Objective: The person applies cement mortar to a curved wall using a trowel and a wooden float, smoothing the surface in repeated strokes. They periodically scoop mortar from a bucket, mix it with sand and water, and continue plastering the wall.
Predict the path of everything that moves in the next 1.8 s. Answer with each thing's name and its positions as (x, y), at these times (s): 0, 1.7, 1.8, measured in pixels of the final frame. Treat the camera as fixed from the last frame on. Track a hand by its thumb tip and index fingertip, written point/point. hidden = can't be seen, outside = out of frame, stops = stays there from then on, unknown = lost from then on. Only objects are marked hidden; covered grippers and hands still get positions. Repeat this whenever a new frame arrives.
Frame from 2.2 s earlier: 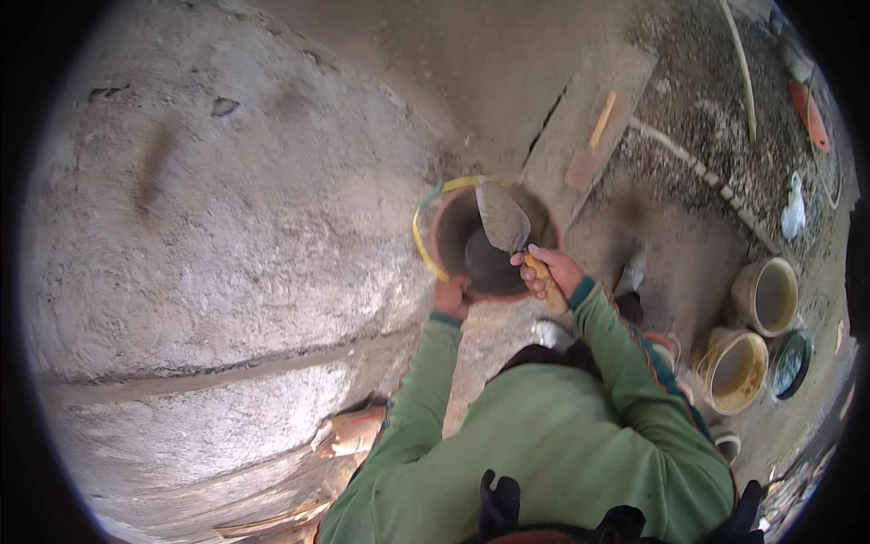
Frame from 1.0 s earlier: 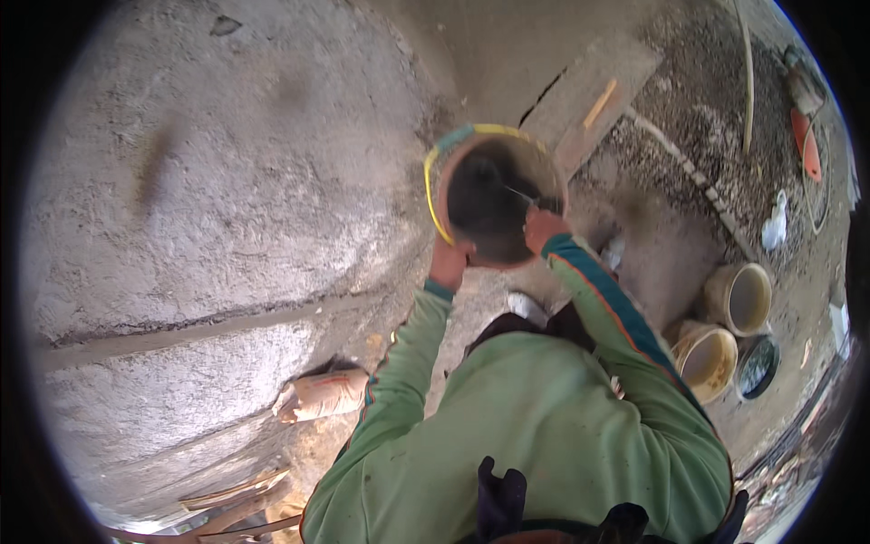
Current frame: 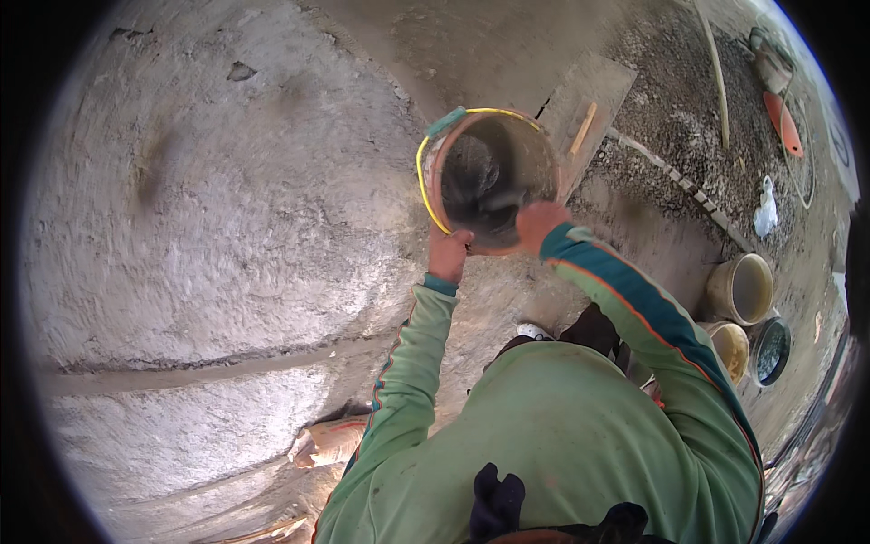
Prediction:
orange bucket with yellow handle: (495, 182) (495, 190) (457, 253)
steel trowel with wooden handle: (508, 201) (516, 202) (527, 175)
left hand: (471, 233)/(466, 213) (472, 253)/(472, 248) (458, 295)/(456, 293)
right hand: (525, 220)/(526, 215) (533, 229)/(520, 235) (540, 191)/(525, 188)

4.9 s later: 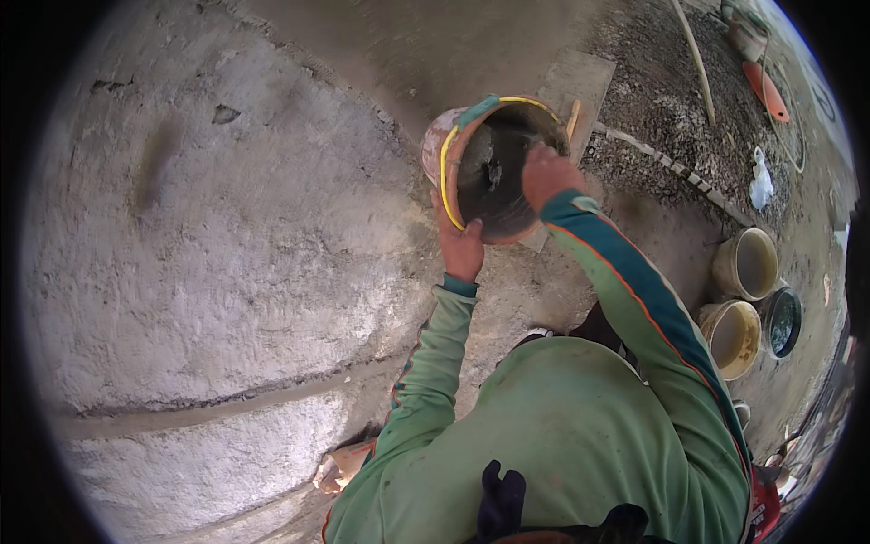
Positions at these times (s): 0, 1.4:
orange bucket with yellow handle: (500, 171) (438, 415)
steel trowel with wooden handle: (506, 166) (678, 60)
left hand: (471, 227)/(444, 195) (457, 429)/(448, 423)
right hand: (532, 173)/(538, 161) (642, 43)/(658, 34)

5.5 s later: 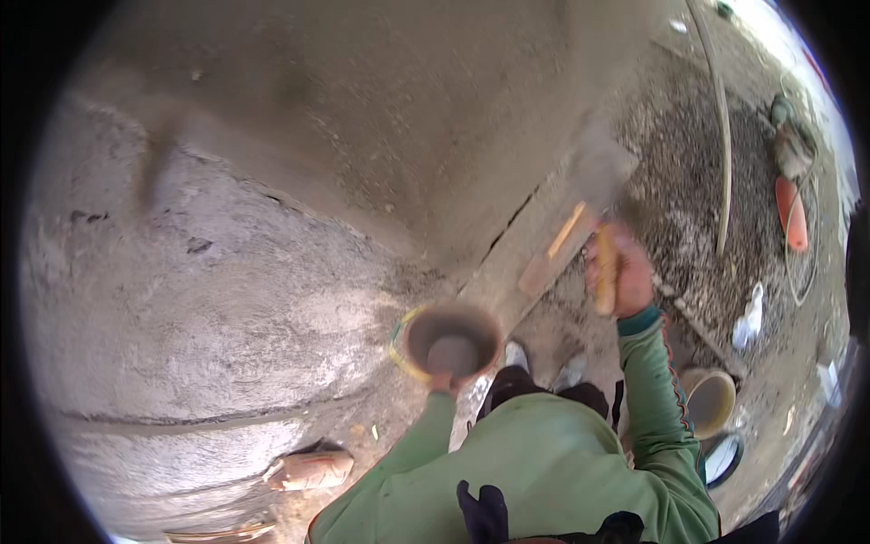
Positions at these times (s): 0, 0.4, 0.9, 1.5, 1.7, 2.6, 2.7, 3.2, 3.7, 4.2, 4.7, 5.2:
orange bucket with yellow handle: (450, 344) (417, 416) (450, 337) (548, 318) (561, 337) (503, 524) outside outside (323, 543) (325, 534) (303, 526) (285, 510)
steel trowel with wooden handle: (601, 211) (556, 149) (554, 361) (529, 491) (440, 481) (353, 477) (346, 478) (275, 453) (287, 463) (304, 465) (293, 469) (274, 472)
left hand: (430, 415)/(421, 402) (434, 433)/(429, 424) (437, 360)/(439, 361) (521, 313)/(519, 313) (538, 323)/(538, 319) (501, 507)/(502, 505) (480, 531)/(480, 529) outside outside outside (304, 541)/(305, 540) (291, 523)/(291, 522)
right hand: (665, 229)/(658, 217) (571, 199)/(579, 196) (613, 403)/(615, 408) (505, 490)/(503, 492) (427, 470)/(422, 471) (361, 475)/(360, 471) (351, 480)/(350, 475) (277, 453)/(279, 449) (288, 464)/(291, 460) (302, 465)/(307, 464) (293, 469)/(298, 468) (273, 472)/(279, 470)

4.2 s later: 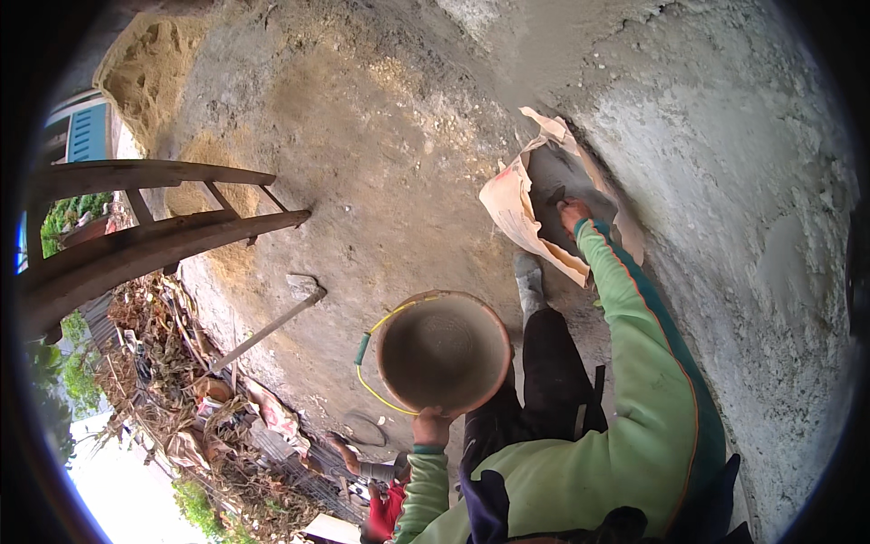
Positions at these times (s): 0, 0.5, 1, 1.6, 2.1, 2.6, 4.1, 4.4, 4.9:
orange bucket with yellow handle: (443, 354) (441, 328) (461, 271) (459, 242) (436, 299) (444, 313) (236, 319) (216, 288) (227, 263)
steel trowel with wooden handle: (556, 199) (552, 191) (577, 213) (547, 230) (568, 209) (560, 198) (244, 293) (199, 262) (210, 199)
left hand: (437, 410)/(437, 402) (427, 385)/(428, 379) (440, 320)/(437, 308) (442, 294)/(444, 291) (428, 354)/(424, 340) (436, 364)/(436, 356) (248, 335)/(249, 332) (226, 303)/(233, 309) (229, 269)/(237, 277)
right hand: (560, 203)/(561, 207) (564, 212)/(560, 209) (596, 241)/(590, 233) (576, 289)/(580, 262) (570, 210)/(573, 210) (576, 221)/(570, 214) (254, 298)/(257, 291) (205, 268)/(208, 260) (209, 198)/(216, 194)

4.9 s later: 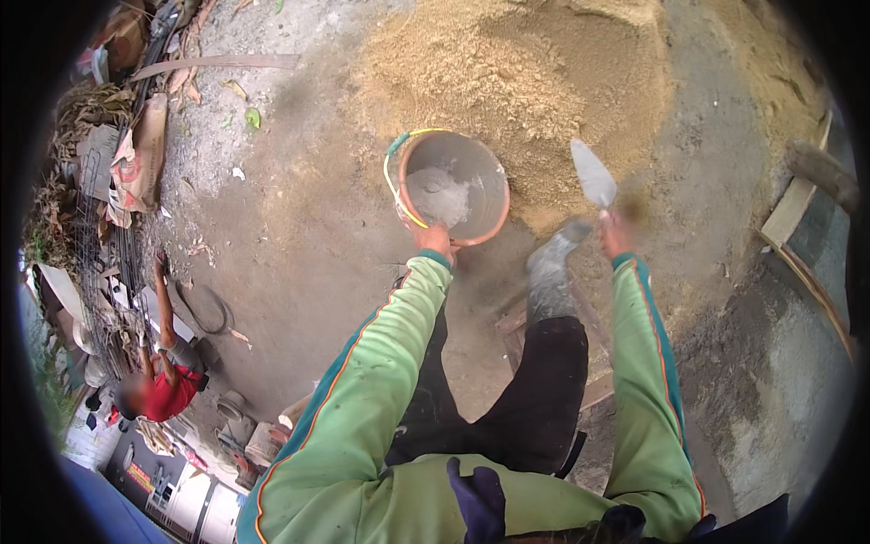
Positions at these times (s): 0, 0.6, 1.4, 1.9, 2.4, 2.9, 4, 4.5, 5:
orange bucket with yellow handle: (453, 188) (477, 174) (470, 174) (464, 178) (453, 184) (443, 187) (194, 345) (273, 419) (304, 455)
steel trowel with wooden handle: (598, 188) (536, 162) (583, 184) (501, 185) (456, 183) (489, 205) (188, 332) (263, 400) (305, 448)
left hand: (447, 224)/(421, 210) (473, 208)/(451, 195) (466, 208)/(446, 192) (462, 209)/(439, 194) (453, 225)/(445, 217) (443, 230)/(434, 221) (233, 343)/(236, 343) (287, 410)/(290, 405) (301, 449)/(305, 438)
right hand: (605, 214)/(602, 222) (555, 188)/(559, 191) (578, 208)/(576, 214) (525, 194)/(534, 198) (471, 187)/(476, 182) (496, 212)/(502, 207) (179, 327)/(184, 314) (196, 372)/(200, 366) (188, 292)/(187, 282)

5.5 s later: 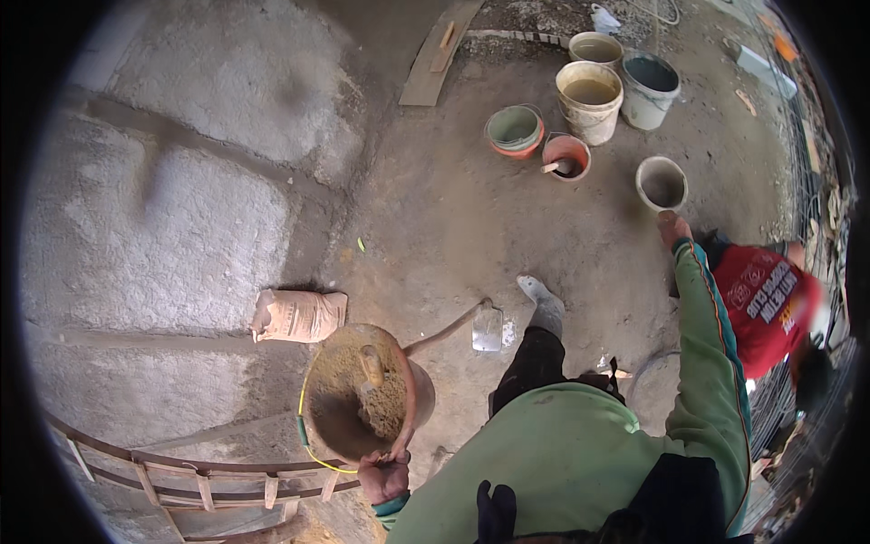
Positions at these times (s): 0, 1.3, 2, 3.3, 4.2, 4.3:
orange bucket with yellow handle: (364, 394) (457, 26) (538, 45) (544, 58) stops
steel trowel with wooden handle: (374, 378) (467, 18) (543, 38) hidden (548, 45) (548, 45)
left hand: (372, 454)/(380, 443) (438, 26)/(441, 28) (517, 32)/(519, 35) (547, 21)/(553, 26) (544, 40)/(549, 42) (548, 41)/(552, 42)
right hand: (662, 224)/(661, 219) (523, 57)/(532, 62) (573, 29)/(571, 37) (558, 17)/(554, 16) outside outside

